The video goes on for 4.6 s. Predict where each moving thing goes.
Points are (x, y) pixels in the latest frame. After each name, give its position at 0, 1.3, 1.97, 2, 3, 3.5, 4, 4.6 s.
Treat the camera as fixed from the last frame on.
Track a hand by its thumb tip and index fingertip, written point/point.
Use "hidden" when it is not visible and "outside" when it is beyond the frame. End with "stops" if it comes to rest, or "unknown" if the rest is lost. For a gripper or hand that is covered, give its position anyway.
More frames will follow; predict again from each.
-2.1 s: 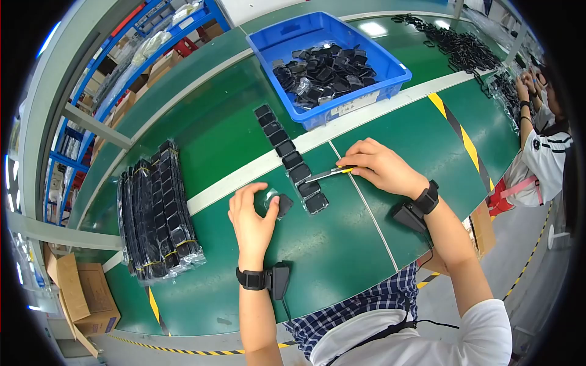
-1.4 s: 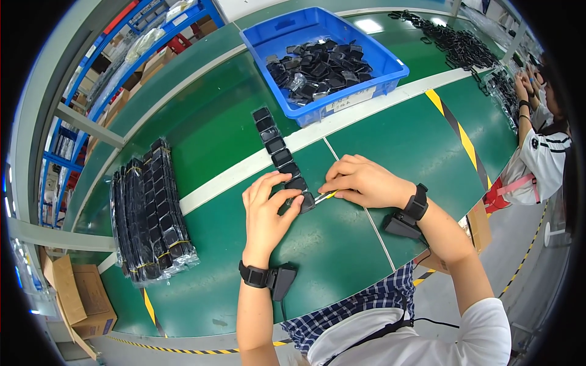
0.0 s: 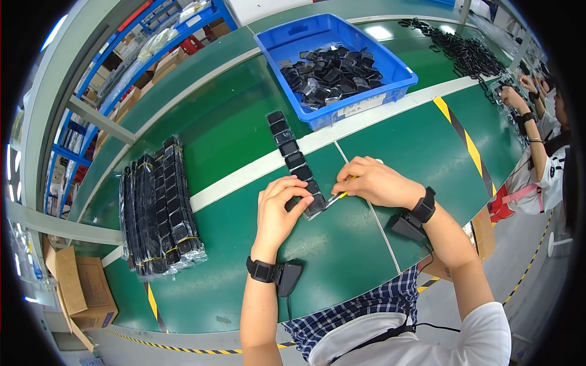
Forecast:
yellow utility knife: (341, 196) (340, 195) (339, 193) (340, 194) (348, 177) (342, 193) (342, 192) (355, 183)
stack of bagged black squares: (291, 204) hidden hidden hidden (275, 199) (283, 199) stops
left hand: (310, 201)/(306, 197) (310, 200)/(305, 196) (312, 199)/(307, 194) (312, 199)/(307, 194) (286, 197)/(277, 190) (317, 215)/(309, 207) (311, 196)/(307, 192) (310, 197)/(305, 194)
right hand: (349, 197)/(337, 194) (350, 198)/(337, 192) (347, 193)/(333, 191) (348, 193)/(334, 191) (358, 179)/(346, 171) (352, 196)/(338, 189) (351, 194)/(337, 189) (365, 185)/(351, 181)

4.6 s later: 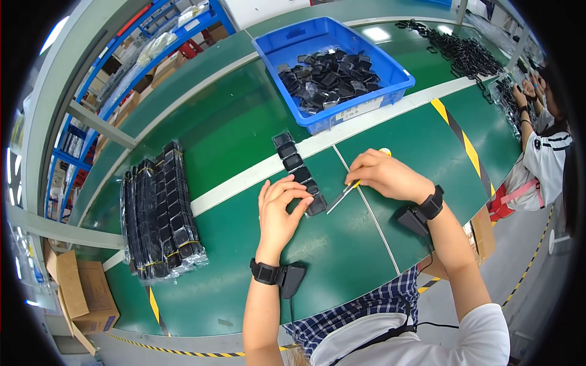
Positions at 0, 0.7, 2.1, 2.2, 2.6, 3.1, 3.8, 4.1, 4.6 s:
yellow utility knife: (353, 185) (343, 183) (353, 186) (352, 181) (341, 187) (338, 200) (337, 201) (336, 200) (341, 200)
strip of bagged black square parts: (297, 171) (299, 173) (300, 180) (302, 180) (301, 181) (304, 187) stops
left hand: (308, 200)/(304, 196) (312, 218)/(309, 206) (305, 202)/(300, 200) (296, 202)/(291, 200) (302, 212)/(294, 201) (308, 211)/(306, 205) (312, 205)/(307, 203) stops
right hand: (363, 187)/(349, 184) (352, 187)/(339, 178) (360, 188)/(347, 185) (360, 182)/(347, 177) (350, 190)/(336, 182) (346, 201)/(332, 197) (347, 199)/(334, 198) (346, 197)/(333, 196) (349, 199)/(338, 196)

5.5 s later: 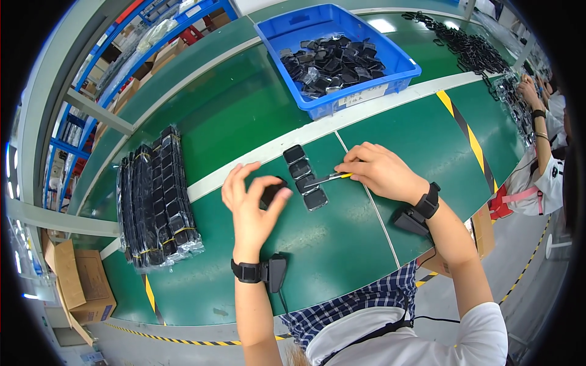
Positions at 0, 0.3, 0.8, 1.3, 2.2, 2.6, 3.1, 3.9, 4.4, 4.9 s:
yellow utility knife: (343, 175) (341, 180) (339, 192) (334, 190) (346, 173) (341, 183) (340, 190) (332, 192) (341, 189) (348, 174)
strip of bagged black square parts: (304, 177) (307, 174) (306, 184) (311, 184) (307, 183) (309, 181) (311, 188) (310, 194) stops
left hand: (280, 190)/(271, 186) (307, 209)/(306, 202) (305, 197)/(302, 193) (309, 196)/(307, 193) (288, 199)/(279, 191) (309, 210)/(311, 201) (304, 198)/(303, 193) (304, 197)/(300, 193) (308, 197)/(302, 192) (265, 187)/(261, 187)
right hand: (353, 180)/(339, 171) (351, 182)/(337, 175) (349, 193)/(335, 190) (342, 189)/(330, 187) (358, 176)/(342, 167) (351, 185)/(338, 179) (349, 192)/(336, 187) (339, 193)/(327, 191) (349, 189)/(337, 188) (357, 180)/(343, 173)

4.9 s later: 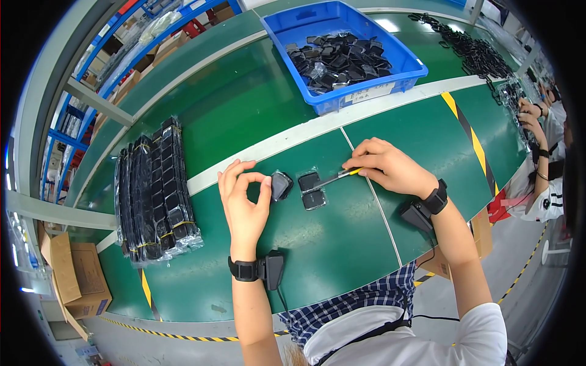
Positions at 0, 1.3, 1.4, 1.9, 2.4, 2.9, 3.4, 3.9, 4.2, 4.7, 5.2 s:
yellow utility knife: (353, 171) (343, 185) (340, 184) (342, 183) (353, 180) (369, 149) (370, 145) (371, 144) (371, 144) (371, 150) (365, 152)
stack of bagged black squares: (280, 186) (280, 186) (280, 186) (280, 186) (280, 186) (283, 186) (312, 198) (298, 193) (263, 184) (268, 115) (303, 55)
left hand: (268, 181)/(264, 181) (310, 191)/(305, 187) (310, 190)/(306, 187) unknown
right hand: (362, 177)/(348, 169) (351, 187)/(338, 182) (347, 187)/(334, 181) (349, 184)/(335, 181) (357, 182)/(345, 181) (378, 152)/(364, 143) (378, 148)/(364, 139) (378, 149)/(365, 138) (378, 149)/(364, 138) (371, 155)/(359, 146) (364, 156)/(352, 147)

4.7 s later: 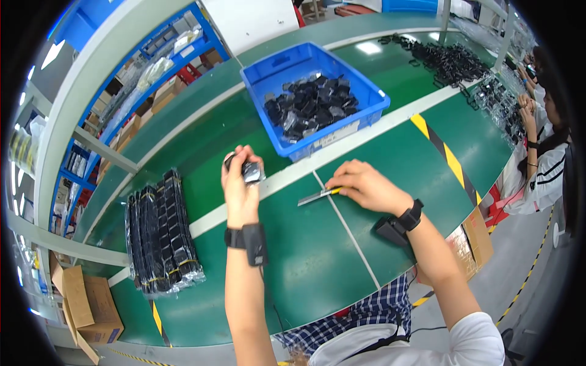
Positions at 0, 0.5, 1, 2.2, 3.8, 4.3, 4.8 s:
yellow utility knife: (333, 191) (330, 192) (336, 191) (346, 192) stops
stack of bagged black squares: (247, 170) (279, 107) hidden hidden hidden hidden hidden
bundle of black part strips: (181, 227) (181, 227) (181, 227) (198, 216) (234, 229) (231, 230) (233, 239)
left hand: (237, 152)/(231, 152) (296, 104)/(278, 107) (205, 221)/(187, 206) (230, 255)/(204, 245) (258, 281)/(251, 281) (262, 285)/(253, 289) (282, 305)/(275, 308)
right hand: (342, 192)/(330, 186) (336, 194)/(324, 188) (346, 194)/(332, 186) (304, 238)/(281, 228) (237, 265)/(239, 260) (233, 269)/(237, 262) (234, 270)/(240, 263)

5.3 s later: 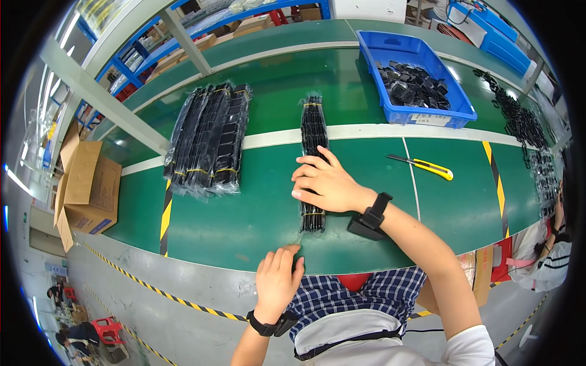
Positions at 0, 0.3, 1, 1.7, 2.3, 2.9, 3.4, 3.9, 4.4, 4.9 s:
bundle of black part strips: (314, 163) (318, 167) (323, 167) (319, 169) (321, 169) (323, 168) (322, 161) (322, 161) (317, 159) (314, 139)
yellow rubber band: (293, 247) (276, 233) hidden hidden hidden (294, 254) (297, 249) (341, 189) (350, 121) (357, 123)
yellow rubber band: (313, 214) (313, 214) (321, 221) (316, 226) (318, 240) (297, 254) (299, 249) (342, 190) (351, 122) (357, 123)
left hand: (298, 258)/(293, 251) (280, 241)/(277, 233) (314, 227)/(312, 222) (310, 235)/(304, 229) (328, 254)/(327, 250) (289, 262)/(290, 256) (293, 254)/(290, 248) (325, 240)/(318, 220) (334, 236)/(335, 204) (314, 203)/(315, 174)
right hand: (296, 198)/(299, 190) (328, 220)/(306, 202) (338, 214)/(311, 205) (333, 219)/(307, 207) unknown

